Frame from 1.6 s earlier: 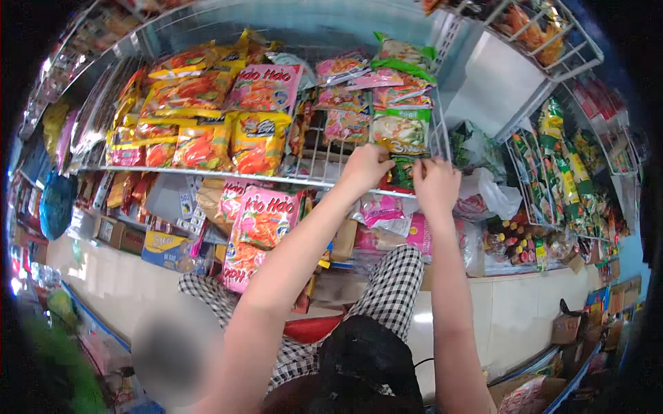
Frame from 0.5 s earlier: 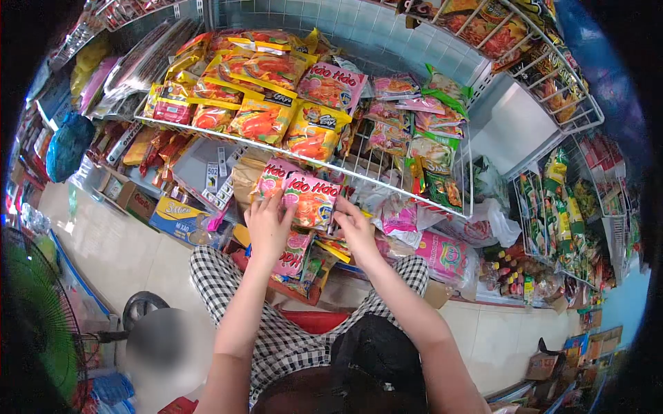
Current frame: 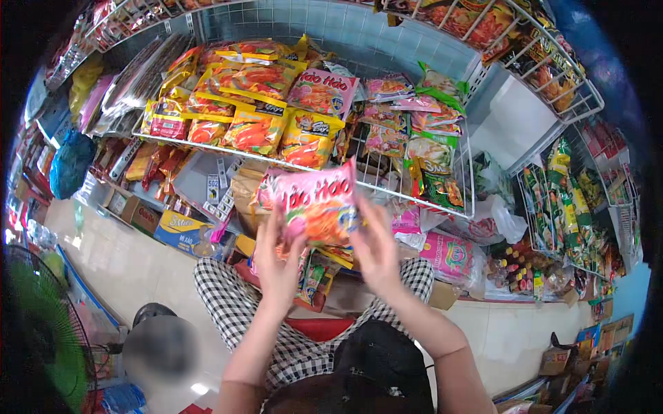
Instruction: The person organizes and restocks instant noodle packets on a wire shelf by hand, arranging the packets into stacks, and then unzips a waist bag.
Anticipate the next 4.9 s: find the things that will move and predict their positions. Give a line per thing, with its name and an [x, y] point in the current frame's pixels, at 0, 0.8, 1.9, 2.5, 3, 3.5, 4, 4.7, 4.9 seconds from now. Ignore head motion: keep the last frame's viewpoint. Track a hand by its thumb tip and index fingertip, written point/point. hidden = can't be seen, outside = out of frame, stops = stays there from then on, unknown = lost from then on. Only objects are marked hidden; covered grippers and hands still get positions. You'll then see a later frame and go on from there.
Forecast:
pink Hao Hao noodle packet: [316, 205] [382, 168] [392, 179] [392, 179] hidden hidden hidden hidden hidden
green and pink Hao Hao Mi Chay packet: hidden [302, 202] [324, 212] [396, 152] [387, 168] [383, 170] [383, 170] hidden hidden
pink Hao Hao noodle packet: [286, 255] [286, 255] [286, 255] [286, 255] [286, 255] [286, 255] [286, 252] [395, 167] [394, 167]
left hand: [301, 235]/[279, 204] [369, 169]/[365, 162] [303, 207]/[293, 202] [370, 161]/[359, 153] [372, 171]/[362, 166] [263, 221]/[261, 213] [263, 253]/[257, 247] [374, 166]/[364, 152] [373, 166]/[363, 157]
right hand: [354, 233]/[360, 198] [397, 162]/[400, 164] [347, 220]/[347, 206] [430, 169]/[428, 152] [409, 181]/[411, 187] [360, 243]/[359, 231] [306, 266]/[306, 269] [409, 183]/[418, 189] [407, 182]/[417, 190]

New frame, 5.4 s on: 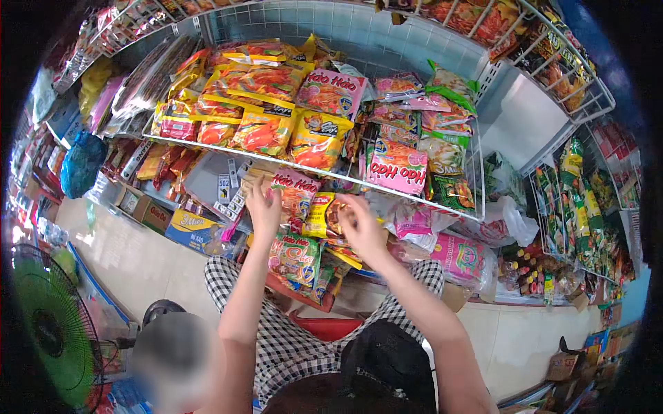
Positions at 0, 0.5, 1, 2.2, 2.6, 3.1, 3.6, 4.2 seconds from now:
pink Hao Hao noodle packet: [293, 197] [289, 196] [319, 193] [402, 132] [409, 127] stops
yellow and brown Reeva noodle packet: [324, 215] [324, 215] [324, 215] [324, 215] [324, 215] [335, 212] [388, 151] [403, 155]
left hand: [275, 189]/[263, 178] [270, 198]/[269, 194] [293, 217]/[288, 211] [386, 118]/[378, 115] [307, 210]/[296, 205] [314, 212]/[306, 204] [361, 166]/[352, 148] [372, 170]/[364, 150]
right hand: [339, 215]/[340, 199] [314, 198]/[309, 195] [346, 240]/[340, 216] [420, 143]/[422, 140] [371, 222]/[371, 213] [350, 225]/[353, 221] [415, 169]/[416, 153] [431, 170]/[444, 156]

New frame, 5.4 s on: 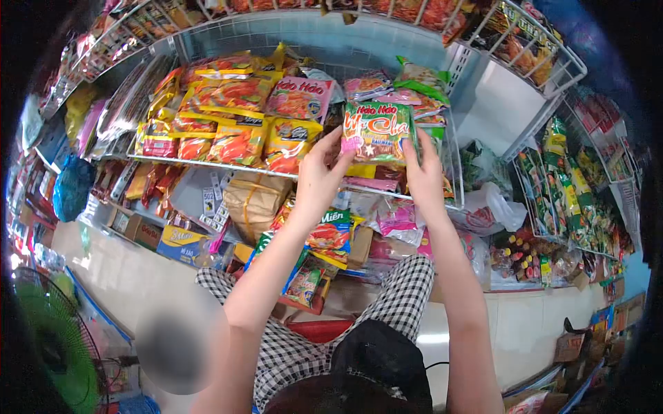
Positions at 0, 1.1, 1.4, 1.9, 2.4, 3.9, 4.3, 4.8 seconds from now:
green and blue 3 Mien noodle packet: [263, 248] [277, 263] [271, 261] [376, 73] [383, 101] hidden [388, 101] [388, 101]
green and blue 3 Mien noodle packet: [330, 231] [330, 231] [330, 231] [330, 231] [330, 231] [378, 120] [384, 125] [383, 128]
left hand: [351, 152]/[341, 130] [259, 260]/[254, 255] [255, 264]/[251, 257] [358, 82]/[345, 69] [357, 94]/[353, 99] [348, 117]/[337, 99] [357, 124]/[353, 117] [260, 256]/[250, 247]
right hand: [407, 142]/[411, 127] [293, 273]/[292, 279] [295, 267]/[292, 263] [404, 86]/[409, 78] [414, 101]/[407, 108] [406, 136]/[418, 114] [411, 135]/[420, 119] [302, 276]/[304, 273]

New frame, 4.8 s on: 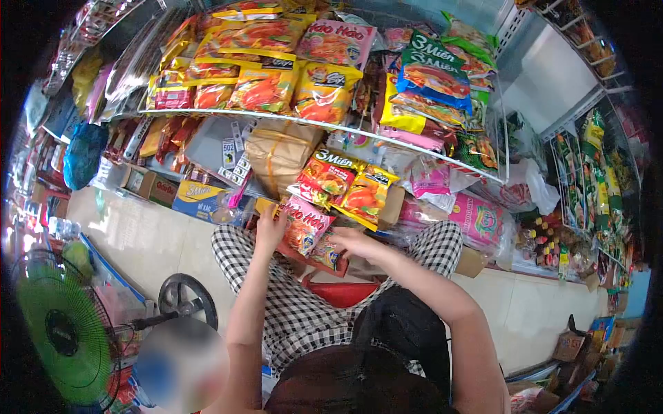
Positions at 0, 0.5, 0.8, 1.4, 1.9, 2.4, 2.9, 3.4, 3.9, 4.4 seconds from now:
pink Hao Hao noodle packet: [304, 225] [321, 185] [444, 39] [438, 58] stops
red and brown 3 Mien noodle packet: [327, 174] [327, 174] [327, 174] [327, 174] [333, 174] [340, 175] [412, 113] [445, 45] stops
yellow shrimp noodle packet: [366, 195] [366, 195] [366, 195] [366, 195] [366, 195] [366, 195] [366, 195] [366, 195] [368, 193] [364, 209]
left hand: [283, 212]/[273, 202] [291, 192]/[284, 177] [416, 48]/[398, 25] [391, 87]/[383, 66] [311, 169]/[297, 154] [323, 193]/[311, 177] [396, 131]/[397, 91] [418, 38]/[416, 25] [336, 205]/[335, 189] [341, 226]/[334, 213]
right hand: [329, 236]/[331, 232] [352, 208]/[346, 185] [462, 49]/[484, 30] [485, 97]/[487, 87] [365, 182]/[359, 182] [357, 180]/[361, 168] [451, 131]/[436, 116] [470, 52]/[471, 46] [390, 206]/[392, 199] [369, 226]/[370, 216]

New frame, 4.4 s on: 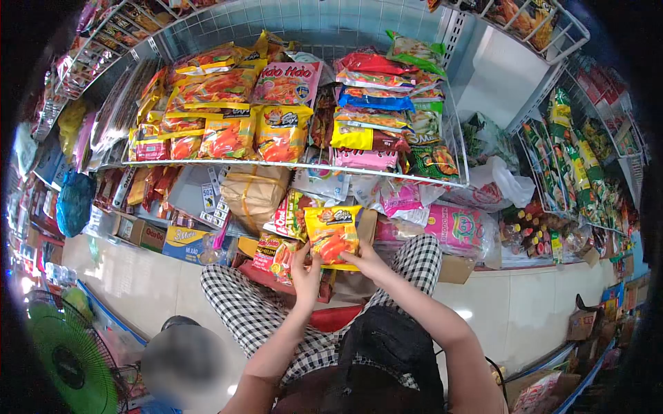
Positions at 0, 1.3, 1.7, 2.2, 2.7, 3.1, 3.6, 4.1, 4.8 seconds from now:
yellow shrimp noodle packet: [334, 236] [373, 51] [362, 48] stops
red and yellow A-One noodle packet: [291, 215] [291, 215] [291, 215] [295, 216] [293, 222] [267, 189] [285, 136] stops
Hao Hao Premium noodle packet: [276, 256] [276, 256] [276, 256] [276, 256] [276, 256] [276, 256] [276, 256] [274, 257] [247, 191]
left hand: [315, 255]/[307, 243] [367, 55]/[348, 47] [272, 181]/[265, 165] [273, 223]/[269, 223] [291, 233]/[279, 224] [241, 203]/[235, 190] [262, 144]/[245, 124] [251, 248]/[239, 238] [241, 214]/[224, 206]
right hand: [340, 252]/[342, 242] [395, 48]/[404, 47] [374, 186]/[368, 170] [307, 212]/[312, 210] [321, 212]/[326, 208] [310, 192]/[305, 179] [309, 151]/[316, 121] [293, 250]/[299, 243] [285, 221]/[286, 180]

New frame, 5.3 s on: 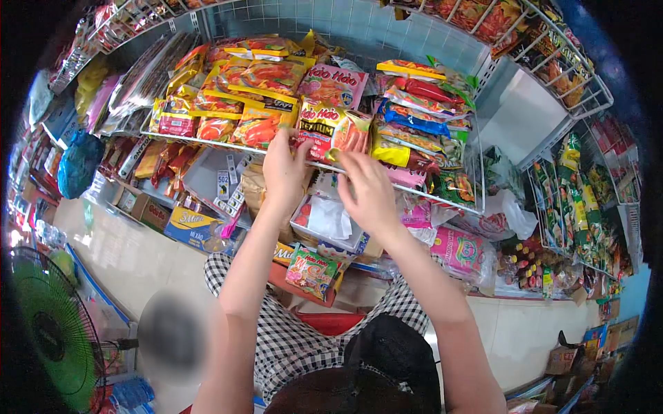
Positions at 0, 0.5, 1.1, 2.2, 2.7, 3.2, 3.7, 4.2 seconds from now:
green and pink Hao Hao Mi Chay packet: [312, 271] [312, 272] [305, 249] [343, 84] stops
left hand: [310, 143]/[295, 136] [293, 247]/[286, 237] [289, 250]/[282, 238] [321, 103]/[326, 93] [323, 119]/[326, 107] [324, 119]/[332, 105] [355, 117]/[362, 99] [477, 177]/[478, 165]
right hand: [346, 174]/[353, 146] [341, 259]/[342, 253] [334, 248]/[334, 225] [343, 133]/[350, 103] [388, 162]/[390, 136] [388, 164]/[390, 139] [388, 167]/[391, 141] [467, 184]/[473, 171]

